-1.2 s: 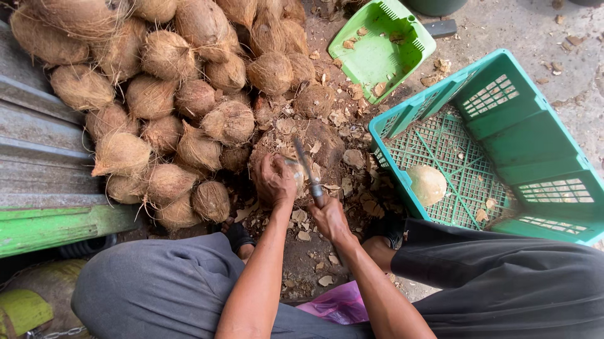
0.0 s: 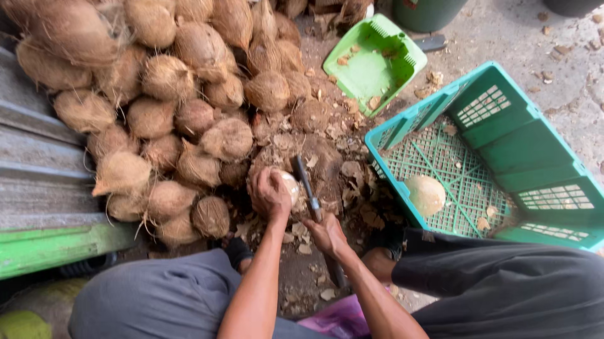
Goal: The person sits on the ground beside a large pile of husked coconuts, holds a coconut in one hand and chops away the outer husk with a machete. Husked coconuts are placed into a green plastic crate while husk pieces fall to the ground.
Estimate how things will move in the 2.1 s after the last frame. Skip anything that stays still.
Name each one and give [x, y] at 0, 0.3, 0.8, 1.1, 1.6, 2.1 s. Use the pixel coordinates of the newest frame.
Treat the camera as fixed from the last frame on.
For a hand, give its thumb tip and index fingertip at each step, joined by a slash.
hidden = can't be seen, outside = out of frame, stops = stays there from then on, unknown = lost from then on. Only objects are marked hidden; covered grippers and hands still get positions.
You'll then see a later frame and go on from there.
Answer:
machete with wooden handle: [313, 202] [357, 153] [389, 106] [405, 87] [440, 37] outside
partly shelled coconut: [281, 190] [306, 155] [343, 108] [367, 81] [408, 32] outside
left hand: [274, 170]/[273, 169] [307, 134]/[282, 147] [342, 85]/[330, 91] [366, 59]/[356, 66] [407, 10]/[398, 19] outside
right hand: [304, 216]/[314, 221] [345, 167]/[349, 174] [378, 118]/[391, 126] [396, 97]/[407, 104] [432, 47]/[442, 56] [465, 4]/[481, 10]

